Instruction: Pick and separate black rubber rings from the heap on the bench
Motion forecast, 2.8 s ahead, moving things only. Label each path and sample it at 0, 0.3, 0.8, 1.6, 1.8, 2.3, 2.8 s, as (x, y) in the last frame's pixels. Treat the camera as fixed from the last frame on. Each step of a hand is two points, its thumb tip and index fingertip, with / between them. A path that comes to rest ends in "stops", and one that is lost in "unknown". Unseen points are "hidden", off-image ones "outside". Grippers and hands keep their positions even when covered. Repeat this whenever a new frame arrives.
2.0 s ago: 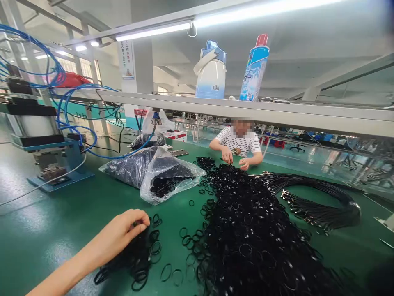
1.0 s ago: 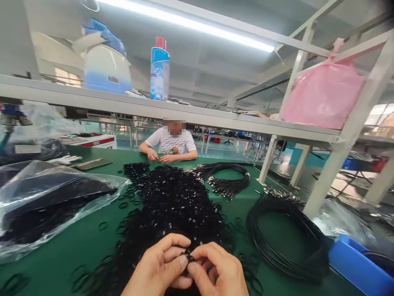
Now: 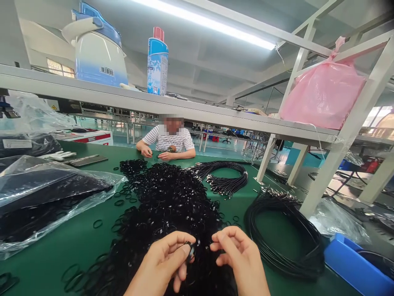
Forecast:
black rubber ring: (191, 251) (193, 251) (185, 260) (191, 257) (190, 247) (183, 265) hidden
left hand: (194, 244)/(193, 245) (198, 250)/(195, 258) (199, 247)/(197, 255) (195, 258)/(200, 265) (190, 251)/(196, 240) (189, 240)/(199, 240) (195, 249)/(194, 246)
right hand: (215, 232)/(214, 242) (195, 257)/(196, 254) (203, 247)/(205, 240) (198, 256)/(191, 265) (202, 254)/(198, 262) (193, 263)/(189, 273) (214, 237)/(212, 249)

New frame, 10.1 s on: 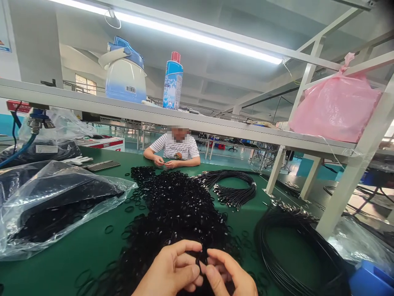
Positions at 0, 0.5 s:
left hand: (204, 268)/(202, 251) (195, 261)/(199, 259)

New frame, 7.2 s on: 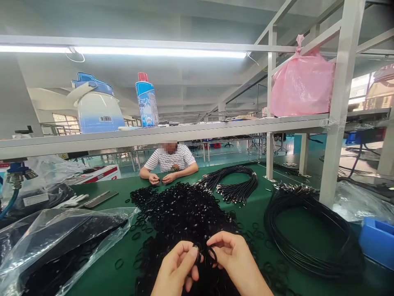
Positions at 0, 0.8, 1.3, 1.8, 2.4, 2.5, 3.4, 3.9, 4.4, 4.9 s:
black rubber ring: (211, 255) (210, 259) (212, 254) (212, 255) (210, 255) (210, 255) (206, 254) (202, 255) (204, 259) (204, 260)
left hand: (200, 246)/(200, 257) (193, 243)/(192, 240) (187, 238)/(187, 260) (193, 242)/(188, 265) (205, 249)/(202, 267) (201, 248)/(199, 265) (207, 260)/(206, 268) (207, 255)/(205, 267) (206, 254)/(207, 272) (204, 263)/(207, 277)
right hand: (209, 248)/(207, 246) (211, 259)/(203, 253) (208, 253)/(207, 242) (208, 252)/(205, 243) (207, 255)/(193, 256) (211, 248)/(201, 253) (210, 252)/(204, 251) (207, 249)/(212, 248) (208, 257)/(208, 257) (209, 259)/(206, 264)

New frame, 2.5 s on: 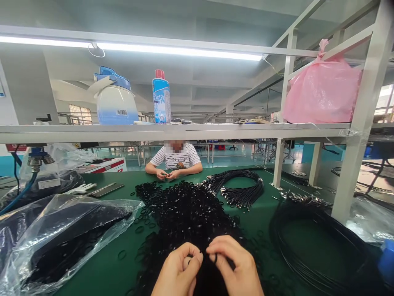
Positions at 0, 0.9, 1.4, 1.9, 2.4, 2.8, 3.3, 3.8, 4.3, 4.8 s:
black rubber ring: (215, 257) (211, 256) (208, 256) (210, 261) (209, 261) (207, 259) (207, 258) (208, 258) (207, 258) (176, 251)
left hand: (207, 248)/(203, 266) (213, 262)/(211, 270) (213, 256)/(210, 269) (212, 256)/(212, 274) (209, 264)/(212, 279) (205, 259)/(207, 275) (206, 257)/(209, 274) (205, 259)/(210, 272) (204, 260)/(209, 272) (184, 248)/(186, 259)
right hand: (217, 250)/(206, 254) (216, 254)/(209, 252) (214, 251)/(218, 250) (213, 258)/(214, 259) (215, 261)/(211, 266) (215, 259)/(209, 263) (215, 261)/(212, 269) (214, 263)/(212, 269) (213, 265)/(212, 271) (231, 241)/(230, 250)

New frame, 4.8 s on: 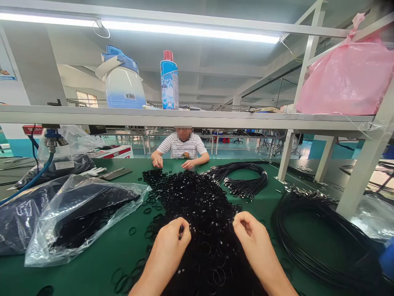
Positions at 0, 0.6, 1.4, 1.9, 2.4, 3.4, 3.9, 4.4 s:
black rubber ring: (182, 230) (210, 238) (214, 231) hidden hidden hidden outside hidden
left hand: (189, 228)/(191, 238) (213, 236)/(215, 239) unknown
right hand: (234, 225)/(233, 233) (214, 241)/(209, 238) (223, 239)/(212, 225) unknown

